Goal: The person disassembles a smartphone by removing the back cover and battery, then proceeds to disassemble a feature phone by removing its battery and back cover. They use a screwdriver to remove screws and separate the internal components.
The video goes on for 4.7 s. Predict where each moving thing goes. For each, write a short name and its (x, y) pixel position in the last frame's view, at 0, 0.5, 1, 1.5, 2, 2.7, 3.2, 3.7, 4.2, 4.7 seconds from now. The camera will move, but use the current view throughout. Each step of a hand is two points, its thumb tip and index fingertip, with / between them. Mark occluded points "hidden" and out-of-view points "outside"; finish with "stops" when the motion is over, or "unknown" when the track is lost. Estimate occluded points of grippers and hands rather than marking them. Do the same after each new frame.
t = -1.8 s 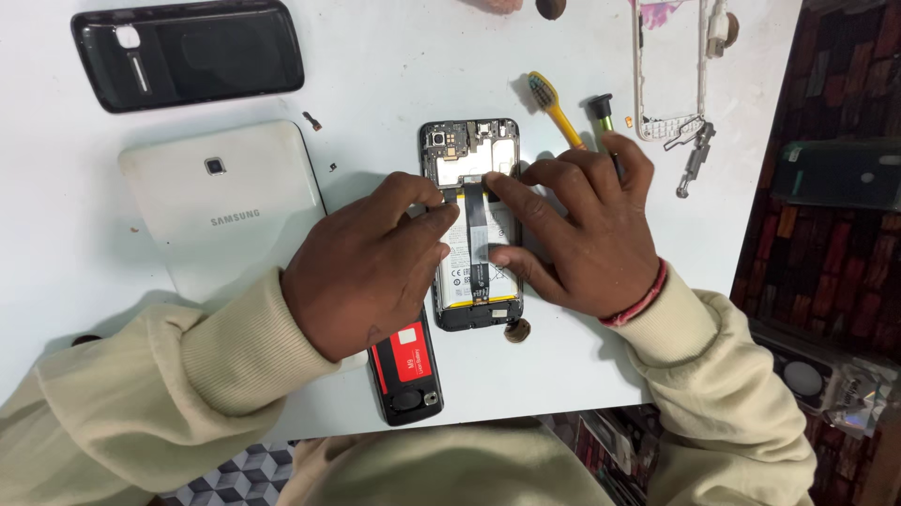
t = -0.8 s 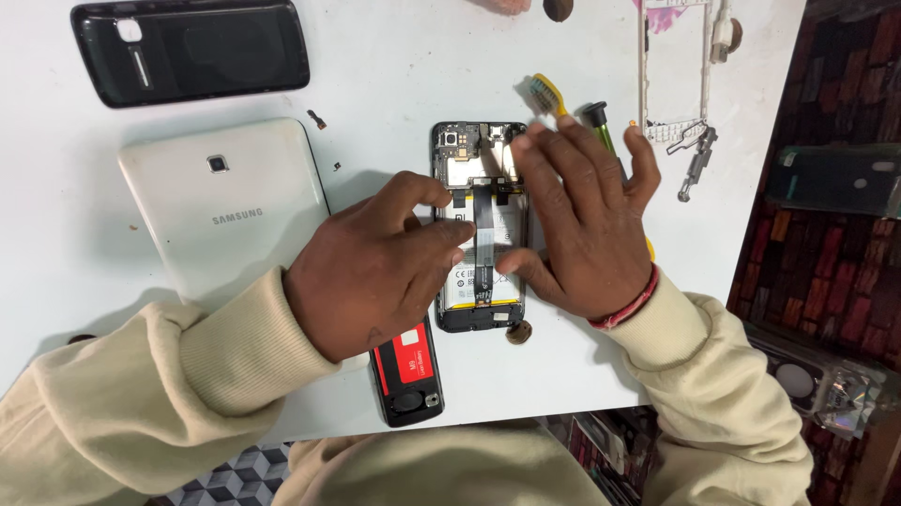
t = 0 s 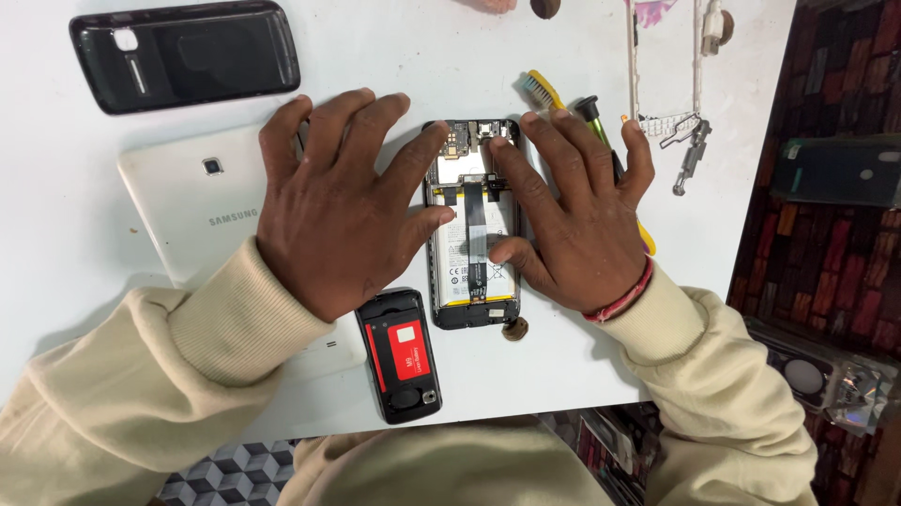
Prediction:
opened Mi smartphone: (473, 225) (473, 225) (473, 225) (473, 225) (473, 225) (473, 225) (473, 225) (473, 225) (461, 230) (476, 185)
left hand: (450, 220)/(435, 132) (446, 220)/(434, 131) (445, 222)/(434, 136) (443, 225)/(428, 131) (446, 227)/(433, 132) (438, 229)/(439, 188) (432, 213)/(458, 181) (426, 219)/(454, 173) (249, 131)/(254, 111) (391, 368)/(416, 294)
right hand: (486, 246)/(499, 142) (488, 251)/(491, 152) (477, 249)/(487, 153) (484, 238)/(501, 143) (484, 243)/(498, 163) (478, 260)/(485, 184) (464, 266)/(481, 182) (491, 268)/(499, 180) (461, 335)/(453, 252) (476, 278)/(494, 196)

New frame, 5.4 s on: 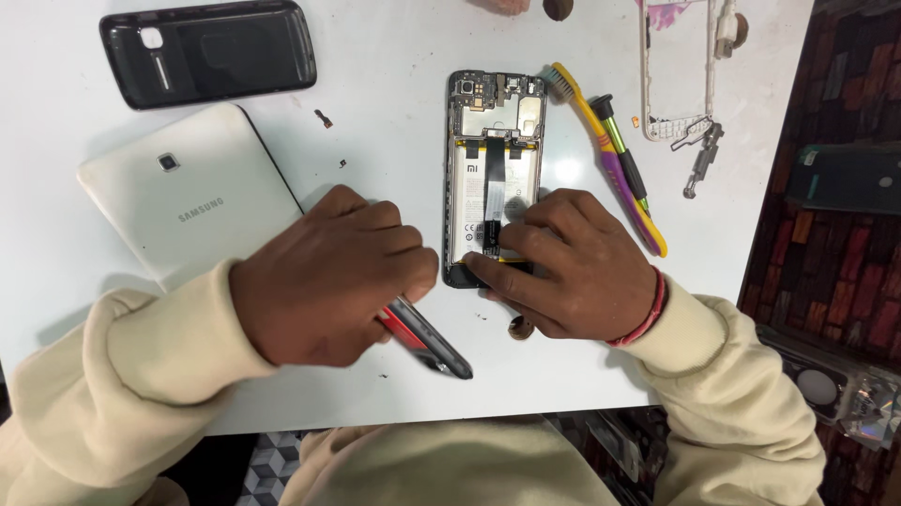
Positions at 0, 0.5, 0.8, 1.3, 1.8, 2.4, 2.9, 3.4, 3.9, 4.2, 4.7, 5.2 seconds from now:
opened Mi smartphone: (493, 180) (453, 162) (430, 109) (397, 126) stops
black feature phone: (418, 335) (428, 246) (449, 224) (513, 286) (498, 267) (493, 254) (496, 255) (487, 242) (488, 242) (485, 236) stops
red phone battery: (401, 327) (389, 261) (438, 262) (501, 315) (488, 294) (486, 282) (489, 281) (486, 267) (486, 266) (482, 258) stops
green and black screwdriver: (624, 159) (624, 159) (624, 159) (624, 159) (621, 155) (685, 290) (649, 296) (559, 407) (503, 423) (498, 416) (494, 415) (490, 403)
left hand: (383, 329)/(400, 302) (411, 312)/(383, 240) (451, 290)/(463, 223) (474, 347)/(500, 265) (478, 332)/(486, 238) (463, 333)/(464, 182) (465, 331)/(467, 182) (469, 327)/(440, 168) (473, 325)/(456, 167) (457, 321)/(460, 171) (455, 322)/(470, 177) (458, 319)/(460, 170)
right hand: (489, 289)/(467, 263) (493, 279)/(496, 250) (482, 252)/(484, 214) (563, 245)/(564, 239) (619, 161)/(634, 146) (682, 289)/(736, 266) (648, 306)/(716, 288) (562, 427)/(622, 442) (502, 423)/(505, 493) (496, 412)/(484, 471) (489, 415)/(484, 475) (488, 408)/(473, 439)

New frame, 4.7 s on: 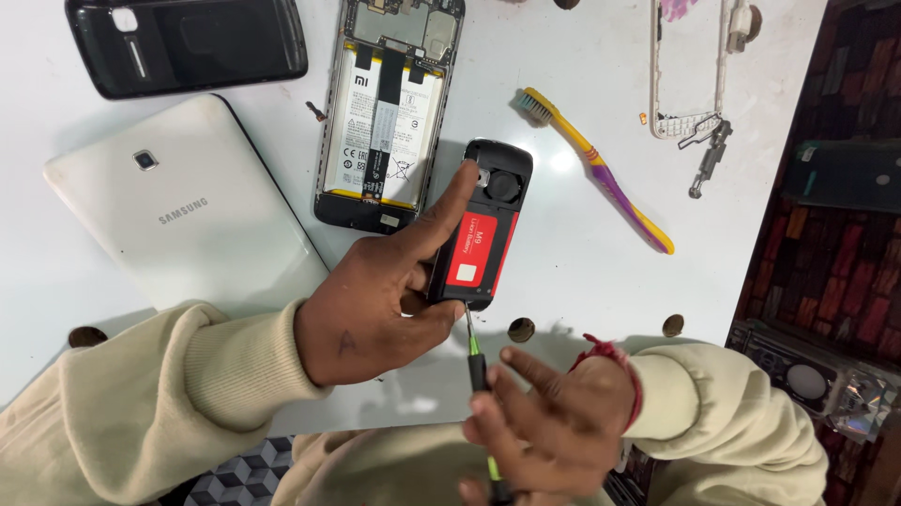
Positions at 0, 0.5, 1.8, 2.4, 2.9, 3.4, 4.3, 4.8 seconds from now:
black feature phone: (481, 225) (481, 223) (482, 216) (496, 237) (497, 238) (493, 230) (487, 222) (509, 232)
red phone battery: (479, 252) (479, 246) (483, 246) (570, 237) (637, 194) (603, 200) (545, 163) (552, 178)
green and black screwdriver: (484, 408) (481, 395) (557, 259) stops
left hand: (446, 313)/(464, 165) (449, 310)/(453, 157) (461, 303)/(456, 158) (458, 313)/(465, 169) (458, 310)/(464, 167) (451, 306)/(454, 164) (457, 304)/(460, 167) (481, 338)/(495, 193)
right hand: (479, 408)/(473, 468) (479, 400)/(462, 432) (487, 294)/(508, 261) (639, 247)/(635, 220) (721, 206)/(711, 176) (643, 191)/(653, 179) (534, 242)/(548, 219) (495, 312)/(537, 203)

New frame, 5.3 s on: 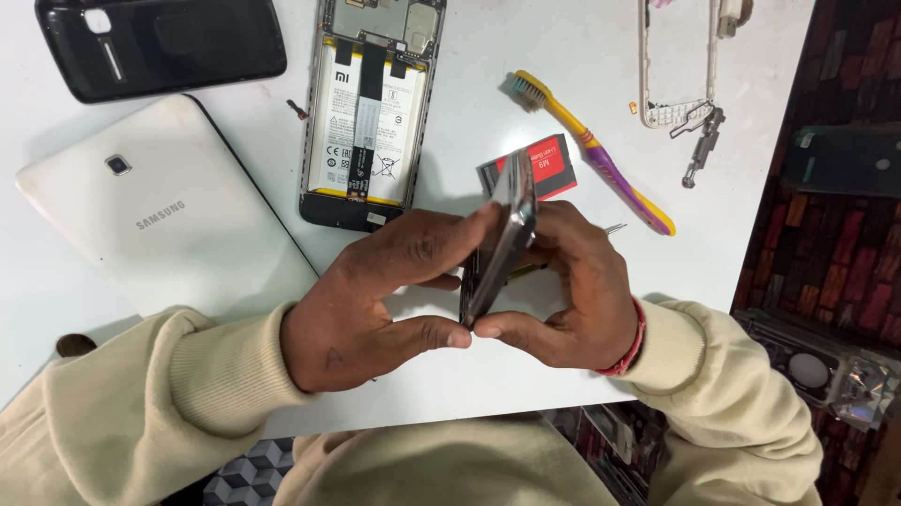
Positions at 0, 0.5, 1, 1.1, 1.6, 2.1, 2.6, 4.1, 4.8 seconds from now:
black feature phone: (498, 242) (469, 262) (468, 268) (468, 263) (500, 251) (497, 234) (461, 248) (475, 254) (464, 258)
left hand: (467, 350)/(486, 209) (473, 346)/(477, 183) (471, 342)/(476, 192) (469, 336)/(471, 187) (465, 321)/(456, 180) (461, 312)/(452, 206) (453, 310)/(436, 159) (465, 344)/(462, 192) (463, 309)/(436, 160)
right hand: (482, 341)/(525, 212) (468, 340)/(493, 247) (478, 335)/(505, 244) (480, 334)/(507, 241) (527, 315)/(504, 239) (527, 265)/(513, 189) (495, 298)/(496, 212) (452, 331)/(508, 202) (482, 336)/(477, 222)

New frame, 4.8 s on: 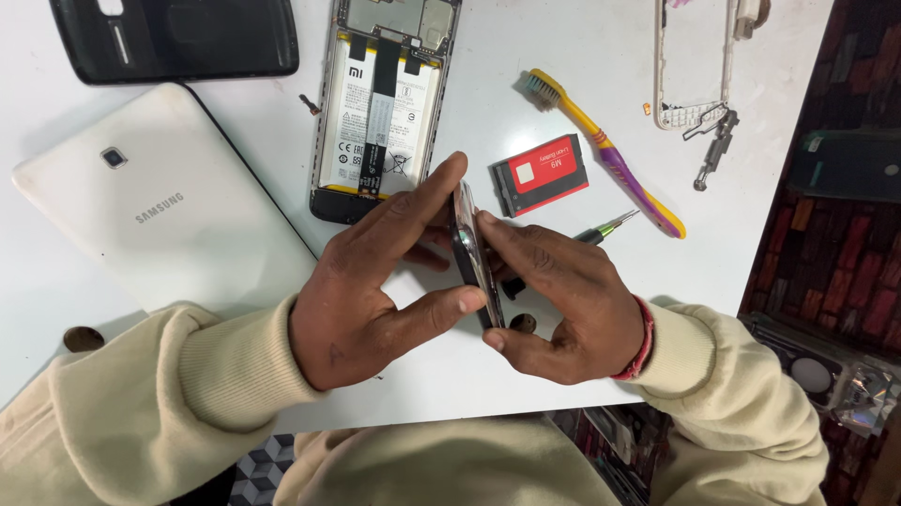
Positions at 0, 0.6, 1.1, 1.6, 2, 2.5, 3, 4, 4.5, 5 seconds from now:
black feature phone: (477, 256) (489, 279) (494, 256) (503, 275) (450, 280) (452, 261) (459, 253) (446, 253) (478, 249) (469, 249)
left hand: (475, 307)/(453, 156) (433, 248)/(472, 196) (447, 274)/(469, 216) (468, 331)/(483, 202) (465, 282)/(480, 209) (424, 223)/(444, 197) (484, 316)/(437, 135) (459, 291)/(347, 112) (488, 341)/(388, 119) (471, 335)/(440, 134)
right hand: (492, 334)/(491, 220) (473, 314)/(474, 241) (507, 268)/(514, 190) (508, 271)/(499, 197) (484, 290)/(499, 225) (458, 306)/(468, 283) (490, 294)/(504, 285) (493, 328)/(501, 279) (476, 344)/(503, 317) (471, 348)/(494, 317)

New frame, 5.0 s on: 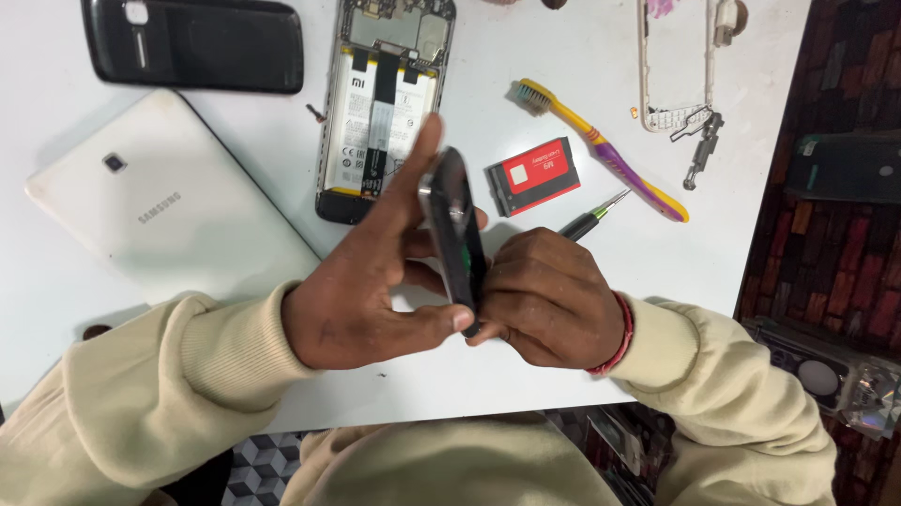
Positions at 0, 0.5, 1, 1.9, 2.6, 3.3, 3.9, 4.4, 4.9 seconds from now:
black feature phone: (455, 239) (449, 236) (438, 227) (406, 194) (421, 194) (425, 196) (423, 197) (427, 200) (431, 200)
green and black screwdriver: (574, 231) (574, 231) (574, 231) (541, 246) (581, 325) (545, 318) (527, 319) (498, 342) (510, 330)
left hand: (458, 321)/(425, 131) (461, 338)/(406, 120) (455, 323)/(379, 116) (442, 272)/(317, 94) (431, 273)/(338, 93) (431, 274)/(343, 93) (431, 270)/(350, 91) (428, 276)/(355, 94) (440, 274)/(358, 89)
right hand: (459, 335)/(479, 303) (497, 296)/(486, 294) (540, 281)/(524, 280) (558, 268)/(553, 237) (608, 353)/(581, 319) (663, 323)/(538, 295) (585, 335)/(523, 286) (491, 357)/(550, 398) (496, 348)/(557, 372)

